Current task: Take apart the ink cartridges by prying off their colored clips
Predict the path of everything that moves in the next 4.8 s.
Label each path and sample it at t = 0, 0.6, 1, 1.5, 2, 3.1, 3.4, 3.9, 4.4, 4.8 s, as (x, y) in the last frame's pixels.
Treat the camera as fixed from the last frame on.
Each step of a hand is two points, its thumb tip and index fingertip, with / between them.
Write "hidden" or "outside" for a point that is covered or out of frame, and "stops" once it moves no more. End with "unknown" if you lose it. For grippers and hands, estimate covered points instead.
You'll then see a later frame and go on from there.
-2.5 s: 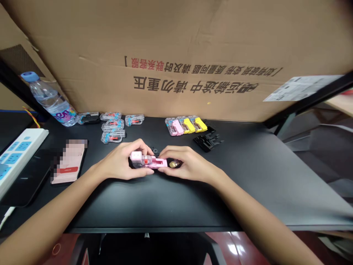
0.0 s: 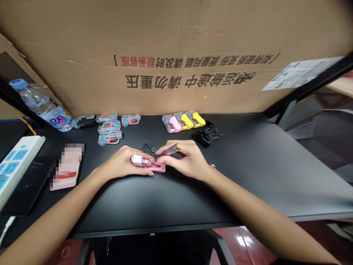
purple screwdriver with gold cap: (169, 152) (173, 151) (167, 157) (170, 152) (176, 140) (181, 140) (181, 140) (181, 141) (183, 131) (169, 156)
clear cartridge with pink cap: (141, 161) (142, 160) (142, 161) (137, 151) (139, 153) (131, 145) (136, 155) (136, 150) (136, 147) (147, 152)
pink clip: (157, 167) (158, 166) (154, 165) (151, 147) (147, 146) (152, 147) (152, 162) (154, 159) (155, 157) (159, 161)
left hand: (152, 175)/(154, 161) (152, 174)/(155, 159) (153, 173)/(155, 159) (148, 155)/(148, 143) (141, 151)/(145, 142) (146, 153)/(143, 143) (150, 167)/(146, 158) (148, 163)/(144, 147) (147, 158)/(144, 132) (152, 164)/(154, 148)
right hand: (156, 161)/(157, 159) (164, 156)/(159, 159) (157, 168)/(156, 166) (158, 159)/(155, 150) (164, 144)/(163, 142) (168, 140)/(167, 142) (168, 140)/(166, 143) (168, 140)/(168, 144) (174, 131)/(170, 138) (153, 161)/(154, 158)

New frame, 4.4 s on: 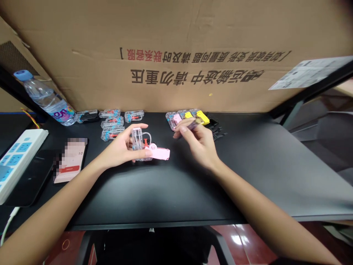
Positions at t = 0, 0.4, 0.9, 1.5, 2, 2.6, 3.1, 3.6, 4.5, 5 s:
purple screwdriver with gold cap: (189, 127) (173, 152) (198, 135) (176, 147) (177, 148) (179, 160) (180, 158) (202, 135) (176, 137) (178, 139)
clear cartridge with pink cap: (140, 143) (151, 148) (171, 135) (147, 138) (149, 140) (157, 150) (151, 149) (132, 143) (132, 149) (142, 136)
pink clip: (159, 153) (164, 155) (195, 143) (159, 146) (160, 146) (170, 157) (169, 155) (192, 141) (211, 132) (211, 132)
clear cartridge with pink cap: (172, 120) (172, 120) (172, 120) (172, 120) (172, 120) (172, 120) (172, 120) (172, 120) (165, 123) (171, 126)
left hand: (151, 153)/(148, 128) (156, 160)/(158, 144) (152, 145)/(153, 136) (150, 140)/(147, 134) (153, 145)/(151, 136) (156, 157)/(158, 148) (151, 154)/(153, 141) (136, 141)/(138, 129) (137, 144)/(136, 139) (140, 144)/(142, 143)
right hand: (179, 127)/(175, 134) (157, 157)/(158, 154) (175, 139)/(179, 140) (159, 153)/(159, 148) (160, 154)/(160, 150) (167, 159)/(180, 167) (166, 158)/(180, 167) (192, 137)/(204, 144) (175, 137)/(169, 128) (178, 139)/(171, 131)

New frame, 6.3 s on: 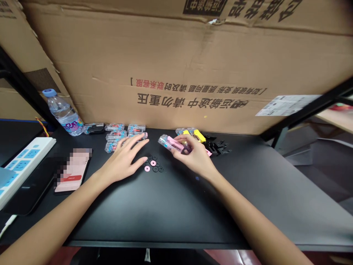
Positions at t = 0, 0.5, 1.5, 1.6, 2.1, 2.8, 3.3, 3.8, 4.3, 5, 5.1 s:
purple screwdriver with gold cap: (184, 151) (181, 162) (184, 162) (182, 163) (179, 161) (171, 159) (175, 162) (176, 163) (172, 164) (180, 154) (180, 154)
clear cartridge with pink cap: (167, 143) (158, 149) (154, 177) (153, 176) (153, 174) (156, 174) (153, 170) (151, 169) (151, 170) (149, 161) (148, 161)
pink clip: (175, 144) (166, 157) (168, 181) (167, 180) (167, 179) (170, 180) (167, 174) (166, 173) (164, 175) (157, 155) (157, 155)
left hand: (146, 157)/(149, 141) (154, 156)/(156, 153) (159, 191)/(152, 181) (158, 190)/(152, 180) (159, 189)/(152, 178) (158, 189)/(161, 174) (156, 181)/(157, 167) (155, 181)/(157, 166) (157, 181)/(158, 167) (151, 163)/(154, 153) (151, 163)/(154, 152)
right hand: (172, 151)/(173, 143) (161, 163)/(164, 162) (179, 149)/(176, 165) (173, 153)/(173, 168) (165, 160)/(170, 172) (163, 165)/(167, 171) (167, 167)/(162, 170) (170, 168)/(164, 170) (162, 169)/(165, 174) (169, 156)/(166, 157) (169, 156)/(166, 157)

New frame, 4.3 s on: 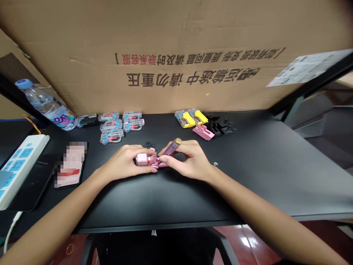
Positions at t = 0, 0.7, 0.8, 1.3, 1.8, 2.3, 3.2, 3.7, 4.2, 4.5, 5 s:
purple screwdriver with gold cap: (169, 150) (178, 138) (177, 138) (190, 133) (187, 134) (169, 155) (181, 149) (175, 156) (190, 137) (198, 132) (202, 122)
clear cartridge with pink cap: (145, 160) (141, 150) (141, 150) (143, 157) (143, 150) (142, 144) (143, 137) (152, 148) (134, 132) (135, 135) (139, 141)
pink clip: (160, 163) (152, 143) (151, 143) (160, 159) (161, 157) (152, 160) (157, 150) (164, 163) (180, 143) (189, 140) (188, 137)
left hand: (156, 168)/(156, 155) (149, 152)/(151, 140) (148, 151)/(151, 140) (154, 163)/(156, 155) (153, 159)/(149, 143) (151, 149)/(144, 124) (147, 147)/(147, 140) (151, 154)/(152, 147) (136, 138)/(134, 126) (135, 140)/(136, 130) (140, 143)/(141, 143)
right hand: (158, 157)/(163, 161) (165, 142)/(163, 143) (165, 143)/(162, 144) (177, 134)/(173, 136) (175, 137)/(171, 142) (156, 156)/(155, 157) (162, 147)/(156, 140) (162, 155)/(174, 168) (178, 138)/(193, 146) (189, 135)/(193, 140) (200, 124)/(191, 121)

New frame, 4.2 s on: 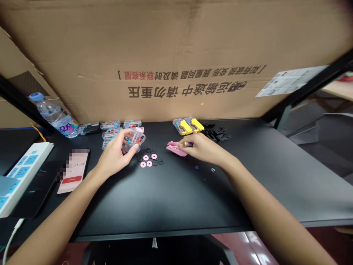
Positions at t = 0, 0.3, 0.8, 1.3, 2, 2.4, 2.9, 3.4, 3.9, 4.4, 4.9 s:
purple screwdriver with gold cap: (187, 144) (195, 139) (198, 130) (191, 129) (186, 129) (182, 142) (178, 148) (177, 156) (178, 151) (177, 144) (183, 149)
clear cartridge with pink cap: (134, 139) (135, 142) (139, 148) (139, 142) (136, 142) stops
pink clip: (176, 149) (185, 147) (184, 143) stops
clear cartridge with yellow clip: (183, 127) (183, 127) (183, 127) (180, 126) (177, 126) (162, 133) (162, 140) (156, 149) (153, 158) (152, 156) (150, 167)
left hand: (137, 145)/(134, 134) (135, 147)/(136, 137) (140, 150)/(140, 150) (139, 153)/(141, 145) (149, 162)/(150, 165) (143, 154)/(146, 149) (146, 154)/(150, 149) (153, 157)/(149, 138) (151, 164)/(151, 140) (146, 159)/(151, 142) (156, 177)/(155, 170)
right hand: (176, 145)/(190, 153) (186, 142)/(191, 147) (196, 132)/(188, 129) (187, 130)/(184, 127) (182, 132)/(184, 124) (169, 142)/(171, 132) (167, 149)/(165, 139) (157, 157)/(157, 141) (158, 156)/(155, 152) (161, 145)/(161, 150) (178, 136)/(171, 146)

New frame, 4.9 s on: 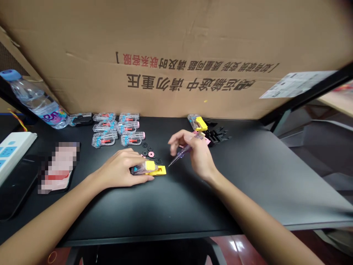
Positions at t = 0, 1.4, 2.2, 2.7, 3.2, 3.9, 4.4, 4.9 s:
purple screwdriver with gold cap: (185, 149) (175, 161) (177, 158) (173, 159) (176, 153) (188, 147) (173, 156) (189, 146)
clear cartridge with yellow clip: (148, 169) (148, 174) (146, 166) (145, 164) (143, 154) (146, 165) (145, 165) (143, 149)
left hand: (153, 178)/(152, 170) (151, 181)/(156, 170) (149, 172)/(151, 162) (149, 172)/(151, 162) (148, 161)/(146, 148) (151, 172)/(149, 162) (148, 175)/(149, 161) (146, 156)/(141, 143)
right hand: (181, 135)/(172, 145) (162, 167)/(159, 165) (164, 161)/(162, 165) (160, 165)/(158, 165) (161, 156)/(159, 153) (173, 146)/(169, 147) (159, 158)/(158, 158) (177, 143)/(169, 148)

